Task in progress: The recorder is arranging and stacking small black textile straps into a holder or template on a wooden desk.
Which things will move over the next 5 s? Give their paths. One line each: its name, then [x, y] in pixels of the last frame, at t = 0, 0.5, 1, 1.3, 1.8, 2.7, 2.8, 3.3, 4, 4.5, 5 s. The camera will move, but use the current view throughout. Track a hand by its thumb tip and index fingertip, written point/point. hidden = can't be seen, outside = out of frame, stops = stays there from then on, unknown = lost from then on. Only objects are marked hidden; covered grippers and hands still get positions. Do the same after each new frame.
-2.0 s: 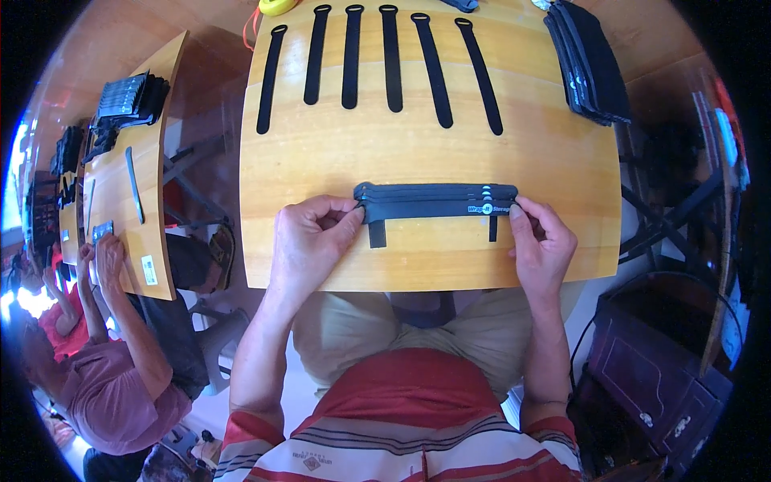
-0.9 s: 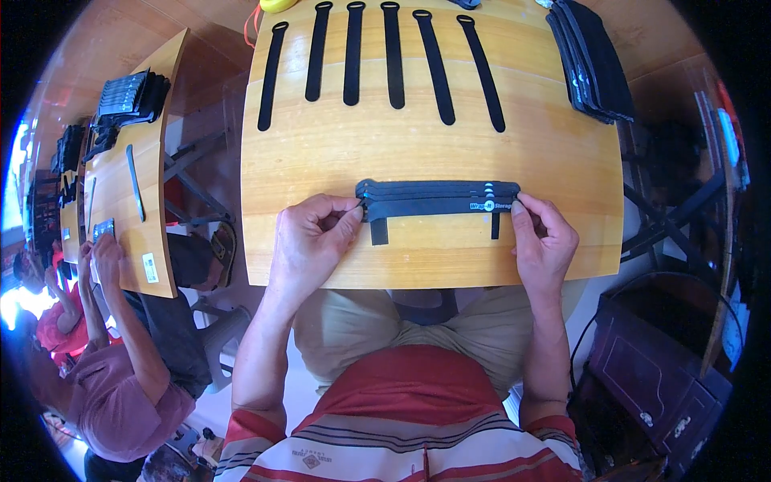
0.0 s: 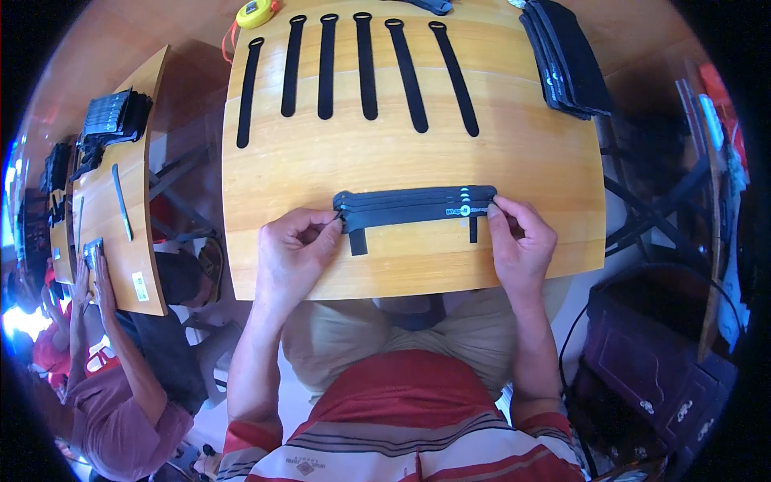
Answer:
black hook-and-loop strap: [457, 77] [457, 77] [457, 77] [457, 77] [457, 77] [457, 77] [457, 77] [457, 77] [459, 63] [536, 186] [551, 270]
left hand: [336, 225]/[336, 222] [334, 226]/[334, 223] [332, 225]/[330, 221] [330, 225]/[328, 221] [332, 224]/[332, 222] [333, 216]/[329, 210] [333, 217]/[329, 207] [387, 256]/[381, 208] [361, 266]/[348, 211] [358, 263]/[344, 215] [376, 291]/[359, 242]
right hand: [492, 210]/[494, 200] [491, 210]/[494, 200] [490, 209]/[493, 201] [489, 209]/[492, 202] [489, 209]/[493, 202] [487, 203]/[492, 198] [487, 200]/[494, 196] [411, 243]/[414, 205] [459, 121]/[469, 119] [511, 260]/[535, 229] [534, 305]/[544, 303]

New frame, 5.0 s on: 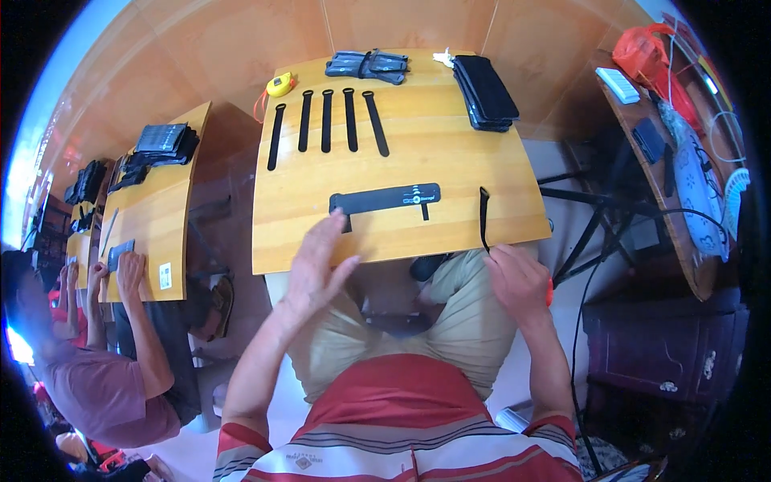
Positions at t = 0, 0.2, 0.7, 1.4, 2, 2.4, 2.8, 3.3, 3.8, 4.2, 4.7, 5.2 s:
black hook-and-loop strap: [483, 221] [441, 321] [419, 263] [387, 212] stops
left hand: [361, 264]/[347, 218] [437, 336]/[447, 294] [368, 282]/[375, 279] [337, 220]/[339, 219] stops
right hand: [487, 263]/[492, 256] [467, 313]/[476, 309] [476, 248]/[474, 240] [446, 204]/[443, 199] stops

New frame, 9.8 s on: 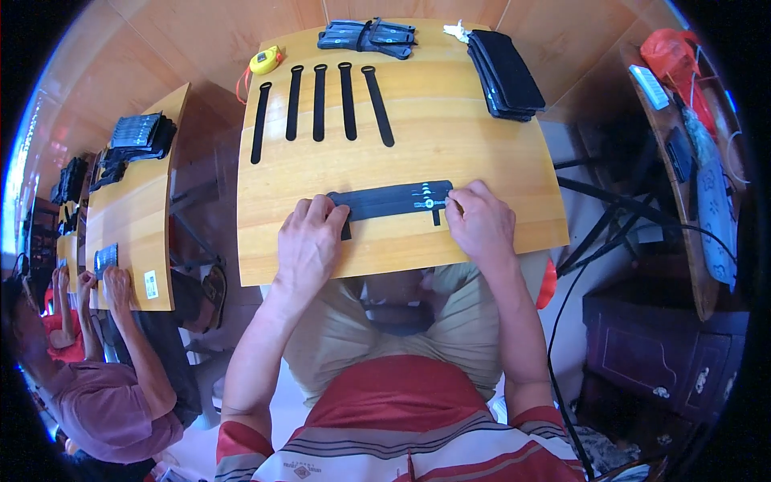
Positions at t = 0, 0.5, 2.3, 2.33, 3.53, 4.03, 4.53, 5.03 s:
black hook-and-loop strap: [378, 106] [378, 106] [475, 194] [476, 196] [413, 255] [389, 218] [388, 211] [390, 210]
left hand: [333, 226]/[340, 214] [364, 249]/[350, 204] [350, 252]/[325, 206] [350, 252]/[325, 206] [341, 268]/[351, 264] [330, 229]/[330, 234] stops
right hand: [452, 201]/[454, 199] [382, 242]/[384, 206] [476, 264]/[487, 239] [478, 263]/[488, 241] [483, 234]/[478, 223] [455, 209]/[453, 201] stops

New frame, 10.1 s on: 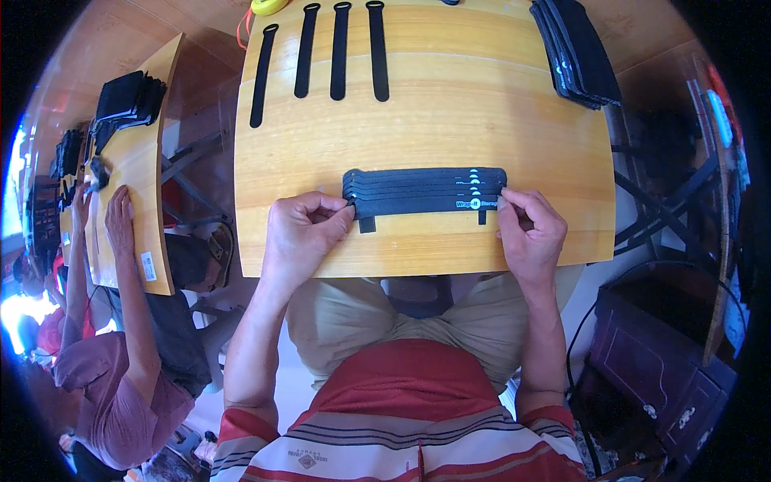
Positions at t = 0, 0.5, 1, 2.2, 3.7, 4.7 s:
black hook-and-loop strap: [378, 51] [378, 51] [378, 51] [378, 51] [400, 45] [521, 142]
left hand: [350, 212]/[348, 212] [349, 213]/[347, 211] [347, 209]/[346, 211] [348, 206]/[342, 204] [363, 254]/[349, 203] [359, 275]/[344, 244]
right hand: [503, 201]/[503, 194] [502, 201]/[503, 194] [502, 199]/[503, 191] [499, 200]/[499, 193] [396, 105]/[408, 90] [547, 200]/[548, 181]

